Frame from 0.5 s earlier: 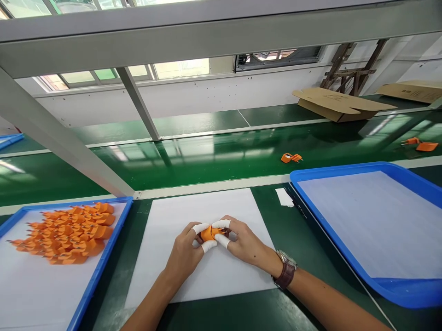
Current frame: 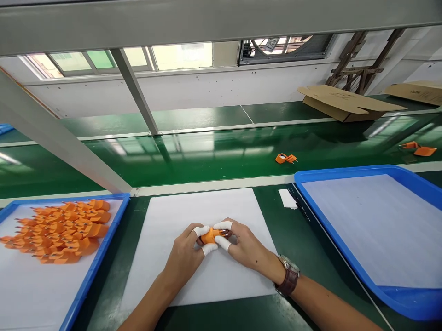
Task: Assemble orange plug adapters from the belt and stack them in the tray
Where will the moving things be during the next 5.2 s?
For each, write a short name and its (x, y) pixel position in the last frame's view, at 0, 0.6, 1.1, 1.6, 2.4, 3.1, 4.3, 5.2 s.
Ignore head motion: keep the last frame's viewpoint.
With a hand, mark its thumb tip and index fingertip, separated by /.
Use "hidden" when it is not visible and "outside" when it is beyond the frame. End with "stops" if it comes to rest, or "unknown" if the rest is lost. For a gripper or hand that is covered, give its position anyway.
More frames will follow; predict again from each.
orange plug adapter: (211, 236) (213, 236) (214, 236) (212, 237) (201, 224) outside hidden hidden
orange plug adapter: (285, 158) (285, 158) (285, 158) (285, 158) (285, 158) (285, 158) (220, 165) (232, 247)
left hand: (214, 243)/(211, 231) (213, 241)/(213, 233) (213, 241)/(213, 238) (211, 243)/(215, 227) (206, 234)/(202, 218) (8, 279)/outside (205, 169)/(202, 156) (214, 238)/(213, 223)
right hand: (220, 239)/(212, 231) (219, 239)/(212, 232) (218, 240)/(213, 235) (220, 240)/(212, 231) (229, 229)/(222, 228) (236, 233)/(226, 235) (225, 233)/(223, 231) (219, 238)/(214, 220)

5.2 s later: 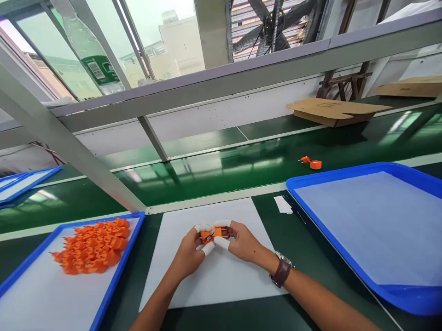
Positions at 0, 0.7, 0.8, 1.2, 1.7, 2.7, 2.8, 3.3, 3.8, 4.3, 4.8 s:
orange plug adapter: (213, 234) (203, 230) (205, 228) (209, 226) (211, 230) (217, 226) (213, 223) (221, 227) (215, 229) (213, 231) (199, 233)
right hand: (216, 240)/(212, 226) (217, 239)/(214, 230) (219, 239)/(214, 231) (221, 236)/(216, 228) (221, 240)/(218, 238) (224, 227)/(225, 238) (227, 224)/(229, 237) (223, 236)/(218, 231) (221, 236)/(218, 236) (219, 236)/(217, 235) (221, 228)/(220, 238)

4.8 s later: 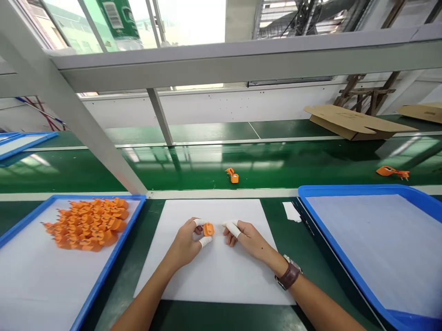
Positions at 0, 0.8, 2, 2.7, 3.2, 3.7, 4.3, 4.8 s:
orange plug adapter: (208, 229) (66, 267) (71, 263) (74, 257) stops
orange plug adapter: (233, 176) (233, 176) (233, 176) (233, 176) (234, 195) (236, 237) (216, 228) (223, 224)
left hand: (209, 236)/(209, 226) (73, 271)/(63, 266) (67, 273)/(69, 258) (186, 191)/(177, 180) (214, 204)/(207, 191) (220, 242)/(222, 226) (213, 234)/(216, 227) (218, 241)/(220, 229)
right hand: (228, 226)/(225, 236) (225, 243)/(218, 237) (228, 247)/(219, 239) (227, 256)/(220, 248) (231, 225)/(226, 218) (227, 234)/(224, 220) (221, 238)/(220, 232) (227, 237)/(223, 232)

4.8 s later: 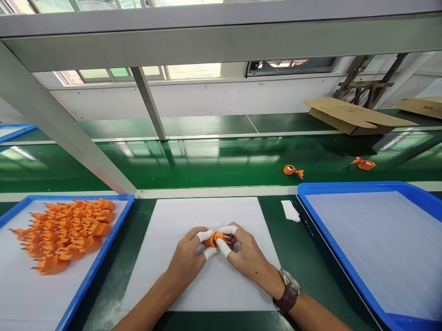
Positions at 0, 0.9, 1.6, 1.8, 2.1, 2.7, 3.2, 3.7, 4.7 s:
orange plug adapter: (216, 239) (216, 239) (209, 230) (207, 235) (165, 233) outside hidden hidden hidden
orange plug adapter: (292, 171) (292, 171) (292, 171) (292, 171) (292, 171) (292, 171) (292, 171) (292, 171) (209, 245)
left hand: (212, 246)/(215, 233) (210, 245)/(216, 236) (207, 235)/(206, 226) (207, 236)/(207, 227) (178, 230)/(173, 215) outside (54, 219)/(46, 206) (213, 181)/(215, 165) (216, 253)/(213, 232)
right hand: (222, 242)/(218, 237) (219, 243)/(219, 239) (232, 230)/(226, 236) (232, 238)/(223, 237) (236, 246)/(225, 244) (233, 244)/(224, 239) (223, 232)/(220, 237) (227, 228)/(222, 231) (217, 234)/(213, 224)

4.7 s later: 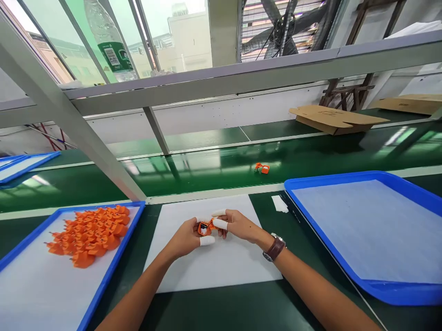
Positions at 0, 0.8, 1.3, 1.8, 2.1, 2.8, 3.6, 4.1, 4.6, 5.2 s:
orange plug adapter: (207, 227) (202, 218) (202, 218) (201, 219) (205, 218) (203, 217) (203, 222) (57, 231) hidden hidden
orange plug adapter: (263, 168) (263, 168) (263, 168) (263, 168) (263, 168) (263, 168) (263, 168) (263, 168) (263, 168) (178, 177)
left hand: (214, 237)/(212, 224) (208, 230)/(208, 223) (207, 229)/(207, 224) (208, 231)/(207, 226) (208, 237)/(210, 220) (211, 237)/(211, 228) (208, 235)/(206, 220) (83, 233)/(66, 226) unknown
right hand: (214, 221)/(211, 217) (213, 232)/(213, 226) (213, 235)/(211, 229) (213, 237)/(210, 229) (217, 232)/(214, 224) (216, 234)/(212, 229) (223, 224)/(219, 223) (232, 237)/(222, 234) (230, 238)/(222, 235) (233, 236)/(219, 233)

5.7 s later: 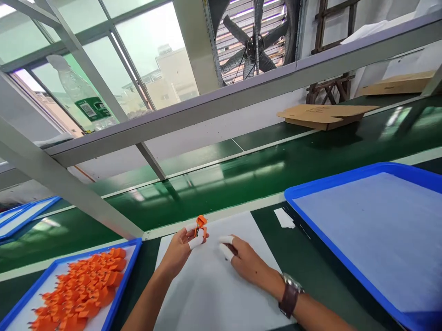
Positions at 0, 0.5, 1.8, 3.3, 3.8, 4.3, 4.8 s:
orange plug adapter: (202, 227) (205, 268) (211, 265) (202, 260) (206, 272) outside outside
left hand: (203, 235)/(202, 226) (207, 271)/(212, 260) (213, 274)/(211, 260) (206, 272)/(207, 255) (210, 281)/(212, 262) (98, 306)/(83, 295) outside
right hand: (224, 250)/(219, 249) (216, 273)/(210, 259) (220, 270)/(212, 261) (232, 267)/(221, 266) (228, 271)/(212, 267) (234, 279)/(216, 274) (235, 280)/(220, 275)

